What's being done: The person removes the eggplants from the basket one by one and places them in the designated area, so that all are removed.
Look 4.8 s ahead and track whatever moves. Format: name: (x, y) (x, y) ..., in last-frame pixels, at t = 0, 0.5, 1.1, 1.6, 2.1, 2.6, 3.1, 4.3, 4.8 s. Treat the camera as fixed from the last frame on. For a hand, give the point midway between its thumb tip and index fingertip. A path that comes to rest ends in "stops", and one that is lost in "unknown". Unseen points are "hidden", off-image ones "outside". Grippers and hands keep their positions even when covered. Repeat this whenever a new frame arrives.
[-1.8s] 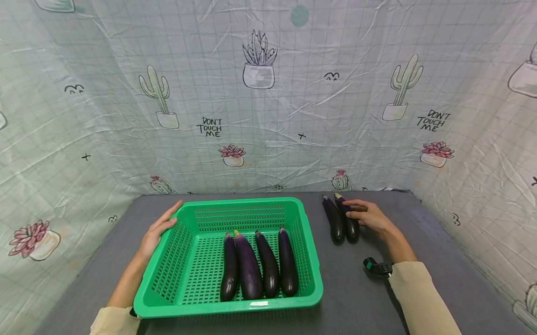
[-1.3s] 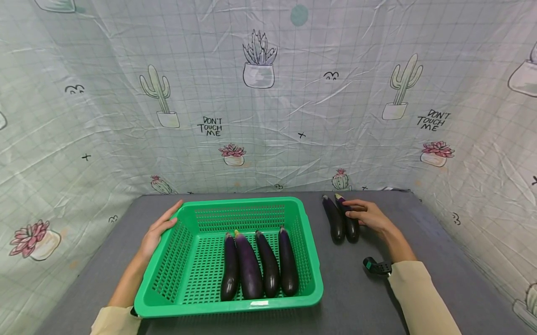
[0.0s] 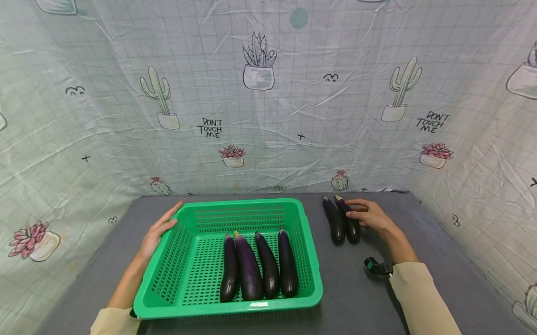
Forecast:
right hand: (345, 208) (346, 209) (350, 203) (346, 197) (340, 191) (327, 191) (295, 195) (228, 217) (216, 232)

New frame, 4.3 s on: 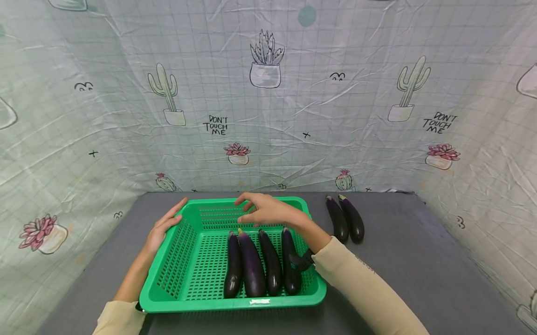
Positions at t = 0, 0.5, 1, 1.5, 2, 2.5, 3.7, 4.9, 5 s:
slim dark eggplant: (233, 266) (233, 266) (233, 266) (229, 268) (226, 269) (225, 270) (227, 269) (223, 258) (223, 256)
right hand: (233, 214) (221, 229) (216, 238) (215, 245) (210, 251) (209, 259) (210, 258) (205, 244) (205, 242)

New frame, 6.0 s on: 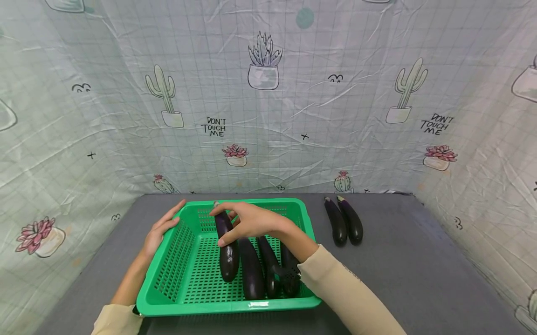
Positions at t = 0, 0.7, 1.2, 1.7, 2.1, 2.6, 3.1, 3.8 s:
slim dark eggplant: (227, 246) (249, 234) (267, 228) (289, 223) (306, 222) (325, 221) (346, 216) (364, 213)
right hand: (211, 231) (235, 216) (254, 212) (278, 206) (295, 204) (316, 205) (339, 201) (357, 199)

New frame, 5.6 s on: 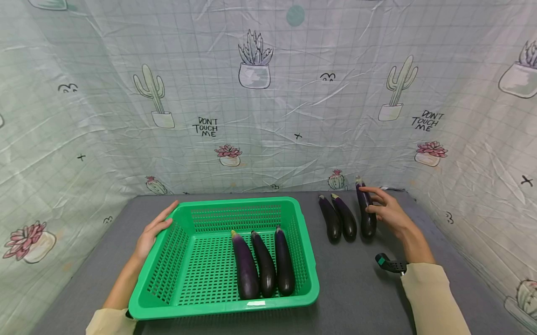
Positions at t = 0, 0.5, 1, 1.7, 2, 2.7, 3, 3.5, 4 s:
slim dark eggplant: (367, 209) (365, 212) (364, 212) (362, 215) (361, 217) stops
right hand: (361, 198) (361, 200) (359, 201) (358, 203) (357, 204) (355, 207) stops

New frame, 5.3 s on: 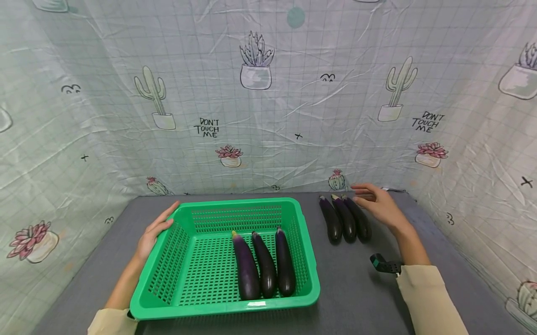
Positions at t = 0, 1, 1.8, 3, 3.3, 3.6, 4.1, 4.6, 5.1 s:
large purple eggplant with green stem: (246, 267) (246, 267) (246, 267) (246, 267) (246, 267) (245, 268) (245, 267) (240, 264) (236, 258)
right hand: (351, 192) (311, 194) (241, 219) (224, 253) (225, 256) (224, 262) (223, 260) (219, 252) (216, 245)

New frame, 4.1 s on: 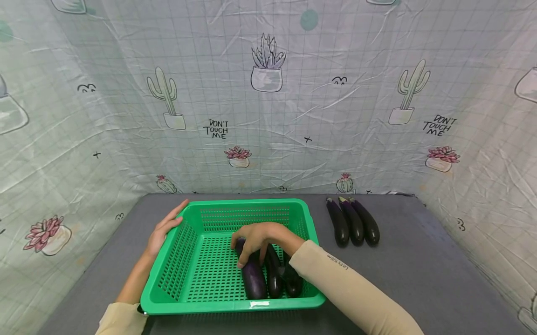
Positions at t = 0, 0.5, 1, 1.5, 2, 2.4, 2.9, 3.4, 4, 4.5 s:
large purple eggplant with green stem: (252, 267) (247, 263) (243, 257) (244, 250) (256, 242) (276, 232) (309, 225) (332, 216) (358, 208) (377, 206)
right hand: (231, 259) (227, 251) (224, 244) (227, 236) (241, 227) (264, 216) (299, 210) (325, 203) (352, 193) (367, 193)

